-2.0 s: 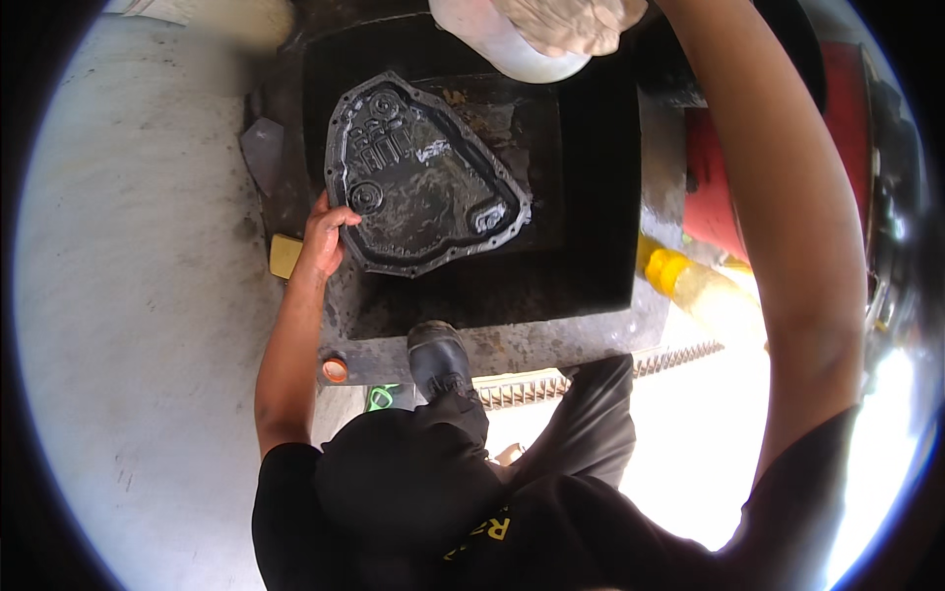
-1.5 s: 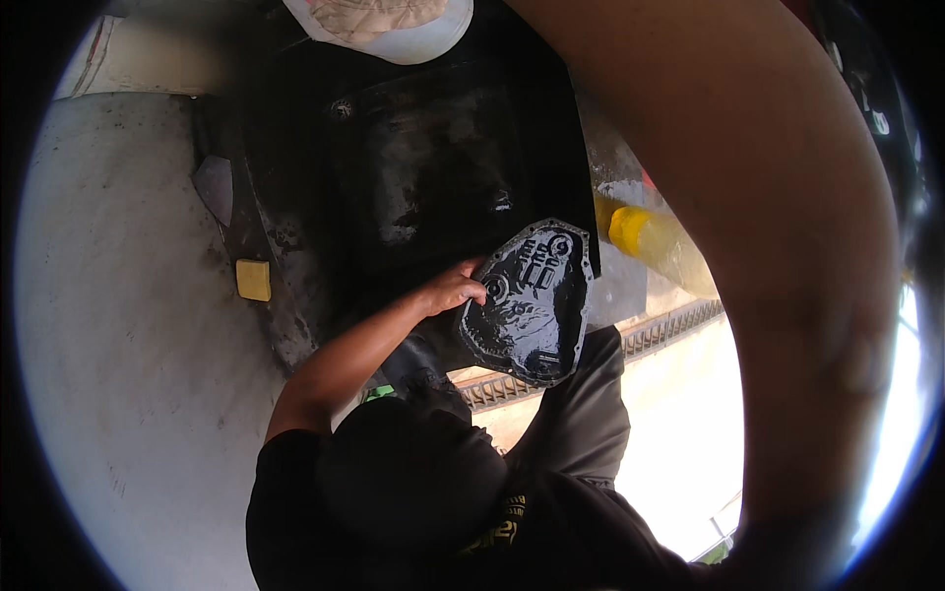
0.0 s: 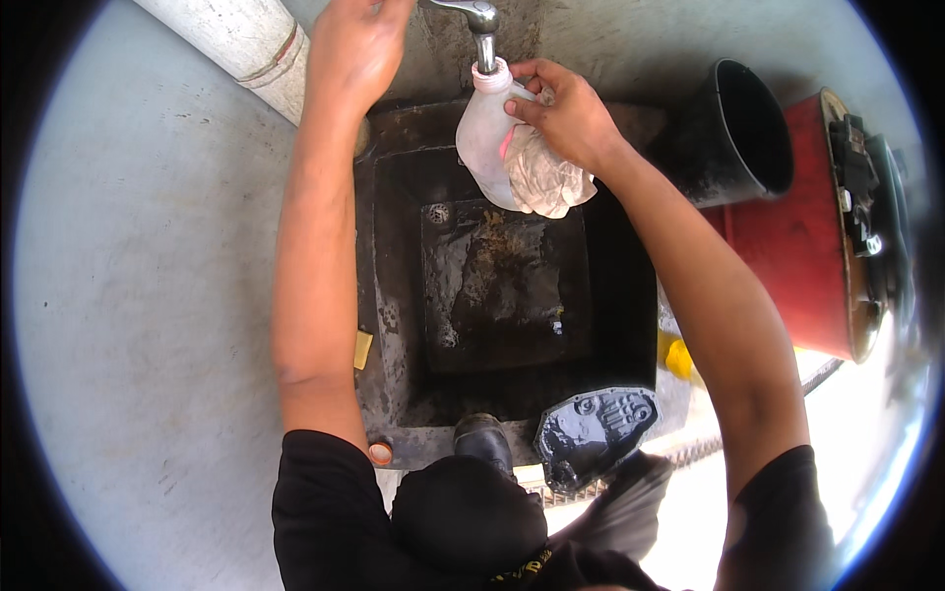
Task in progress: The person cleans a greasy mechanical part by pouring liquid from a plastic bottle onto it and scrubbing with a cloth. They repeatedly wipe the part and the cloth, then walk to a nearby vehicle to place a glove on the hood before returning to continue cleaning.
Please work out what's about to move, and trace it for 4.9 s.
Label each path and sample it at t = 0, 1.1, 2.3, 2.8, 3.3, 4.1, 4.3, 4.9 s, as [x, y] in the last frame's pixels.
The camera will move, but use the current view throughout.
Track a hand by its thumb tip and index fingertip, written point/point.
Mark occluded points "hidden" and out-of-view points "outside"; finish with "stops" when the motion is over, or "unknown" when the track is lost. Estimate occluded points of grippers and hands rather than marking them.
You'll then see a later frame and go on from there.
black metal oil pan: [594, 433] [594, 433] [606, 445] [606, 441] [614, 444] [610, 434] stops
white translucent plastic jug: [495, 140] [557, 229] [665, 498] [661, 494] [662, 501] [645, 523] [613, 523] [636, 517]
stained beige and pink rag: [546, 174] [582, 228] [665, 491] [665, 480] [677, 516] [643, 521] [618, 506] [655, 529]
left hand: outside [437, 16]/outside [554, 409]/[544, 387] [554, 413]/[542, 389] [549, 418]/[543, 392] [549, 414]/[549, 407] [544, 432]/[543, 425] [579, 445]/[576, 417]
right hand: [509, 109]/[514, 79] [550, 146]/[557, 128] [642, 461]/[645, 452] [636, 451]/[646, 441] [658, 481]/[658, 461] [639, 475]/[639, 468] [607, 469]/[610, 464] [649, 493]/[646, 476]

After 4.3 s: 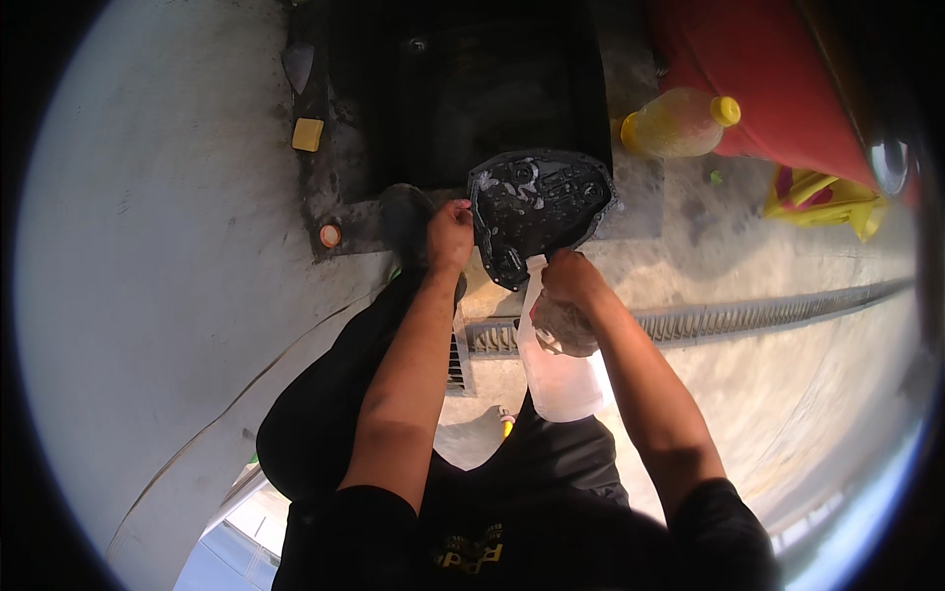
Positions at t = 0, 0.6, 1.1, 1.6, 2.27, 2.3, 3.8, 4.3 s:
white translucent plastic jug: [558, 347] [562, 318] [643, 261] [686, 196] [678, 207] stops
stained beige and pink rag: [564, 325] [587, 340] [657, 301] [671, 250] [658, 287] [659, 289] [567, 284] [562, 282]
left hand: [464, 211]/[465, 206] [508, 234]/[500, 197] [554, 253]/[548, 215] [544, 240]/[546, 210] [526, 198]/[525, 166] [525, 197]/[523, 165] [538, 220]/[531, 184] [523, 196]/[520, 177]
right hand: [548, 273]/[554, 270] [575, 284]/[573, 263] [679, 255]/[687, 231] [709, 223]/[741, 212] [691, 264]/[720, 232] [692, 267]/[721, 234] [580, 227]/[593, 222] [578, 228]/[592, 226]

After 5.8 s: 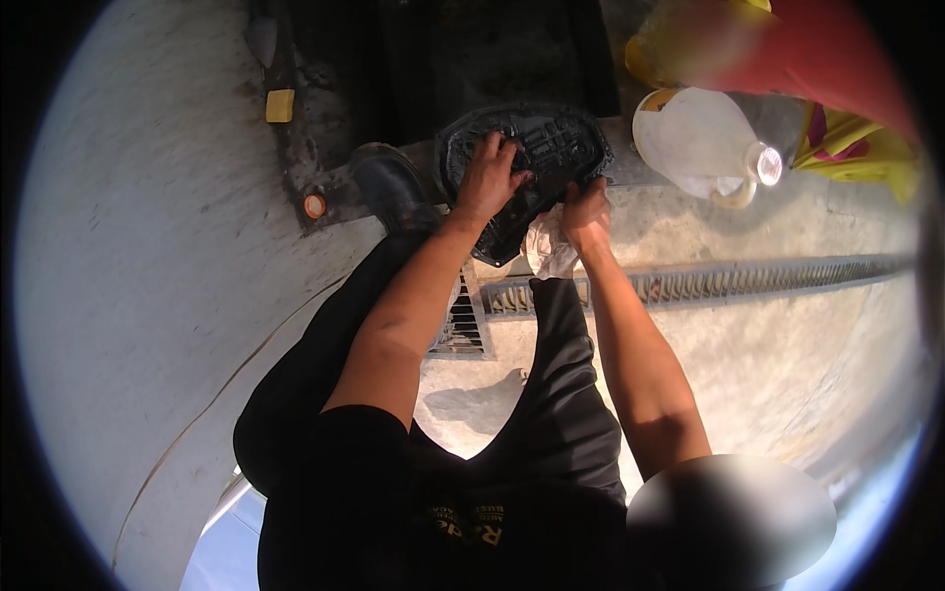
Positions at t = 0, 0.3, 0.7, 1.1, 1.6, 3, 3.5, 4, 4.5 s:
left hand: [525, 178]/[518, 147] [518, 190]/[512, 163] [514, 196]/[517, 170] [509, 178]/[494, 150] [499, 167]/[472, 153] [503, 170]/[476, 157] [499, 192]/[492, 169] [512, 239]/[509, 209] [511, 237]/[503, 204]

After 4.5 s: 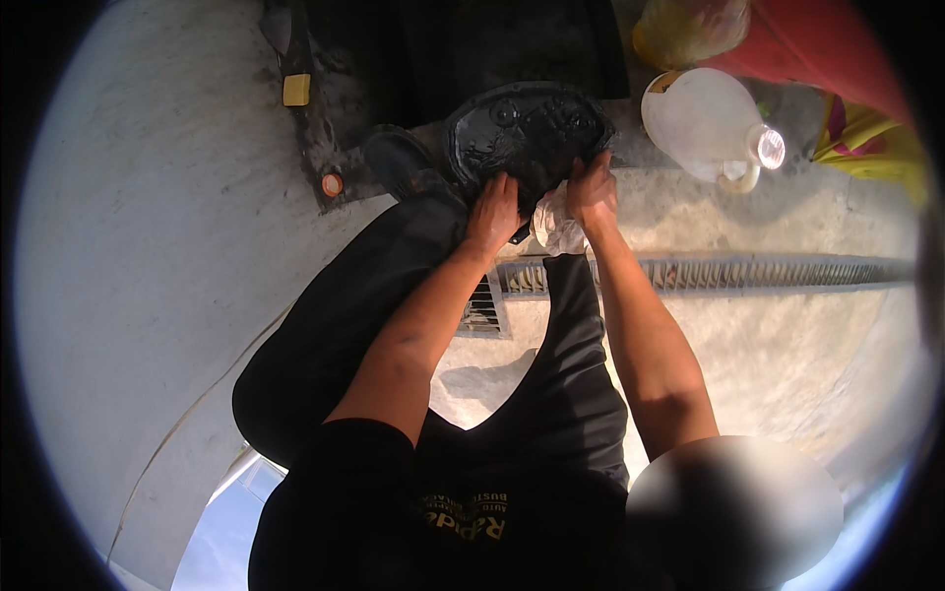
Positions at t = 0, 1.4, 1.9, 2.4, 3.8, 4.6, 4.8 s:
black metal oil pan: [527, 148] [526, 148] [526, 148] [534, 127] [523, 144] stops
stained beige and pink rag: [557, 220] [564, 221] [564, 220] [572, 202] [571, 230] outside [494, 21]
small dark ring magnet: hidden hidden hidden hidden [464, 79] [425, 12] [412, 26]
left hand: [521, 216]/[514, 183] [537, 228]/[526, 197] [522, 244]/[520, 214] [503, 173]/[506, 155] [455, 72]/[481, 62] [391, 19]/[417, 2] [394, 26]/[414, 11]
right hand: [577, 158]/[594, 160] [582, 157]/[601, 157] [582, 156]/[600, 155] [592, 137]/[610, 136] [579, 166]/[592, 166] outside outside

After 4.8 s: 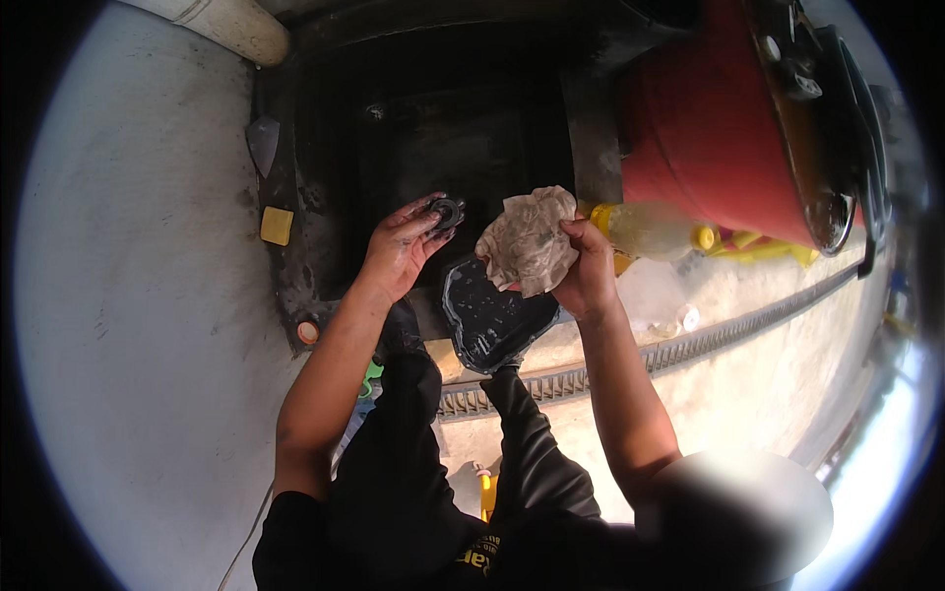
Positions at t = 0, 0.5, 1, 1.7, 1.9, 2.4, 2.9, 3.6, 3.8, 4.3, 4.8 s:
stained beige and pink rag: [529, 241] [460, 161] [468, 163] [428, 184] [424, 207] [453, 173] [434, 178] [433, 189] [431, 179] [419, 218] [436, 258]
left hand: [430, 213]/[443, 198] [418, 163]/[473, 159] [349, 177]/[426, 151] [339, 204]/[355, 145] [398, 195]/[390, 153] [349, 202]/[381, 160] [406, 228]/[392, 163] [414, 234]/[415, 198] [397, 221]/[393, 183] [396, 209]/[407, 199] [398, 222]/[394, 212]
right hand: [568, 222]/[548, 198] [456, 183]/[460, 164] [466, 124]/[458, 132] [421, 151]/[419, 144] [426, 161]/[420, 151] [444, 139]/[455, 126] [425, 155]/[434, 129] [416, 162]/[422, 138] [430, 146]/[420, 147] [436, 172]/[424, 183] [447, 209]/[442, 216]

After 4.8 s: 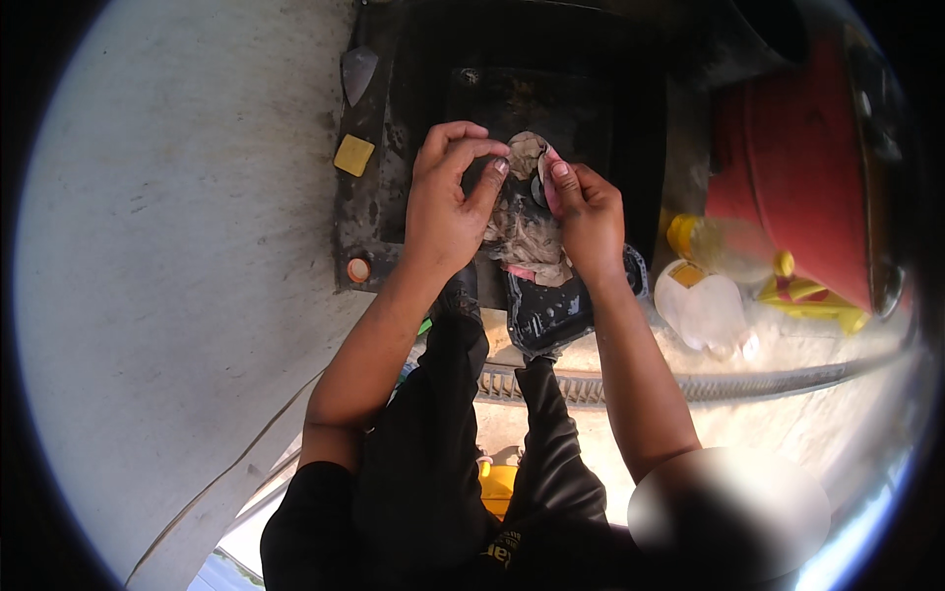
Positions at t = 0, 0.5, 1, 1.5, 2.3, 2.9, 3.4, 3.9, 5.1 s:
stained beige and pink rag: [527, 214] [567, 201] [542, 214] [560, 226] [553, 219] [560, 217] [544, 214] [547, 200] [554, 195]
small dark ring magnet: hidden [527, 192] [529, 197] [527, 174] [545, 201] [581, 183] [580, 185] [595, 188] [541, 187]
left hand: [501, 165]/[499, 154] [531, 203]/[525, 195] [542, 204]/[546, 207] [513, 175]/[532, 186] [534, 194]/[555, 205] [532, 212]/[545, 209] [510, 201]/[498, 202] [487, 179]/[477, 164] [551, 201]/[548, 190]
right hand: [552, 167]/[542, 174] [610, 153]/[586, 155] [546, 196]/[552, 193] [580, 206]/[570, 194] [561, 199]/[563, 194] [584, 185]/[575, 174] [578, 186]/[574, 177] [589, 189]/[592, 164] [566, 193]/[573, 178]

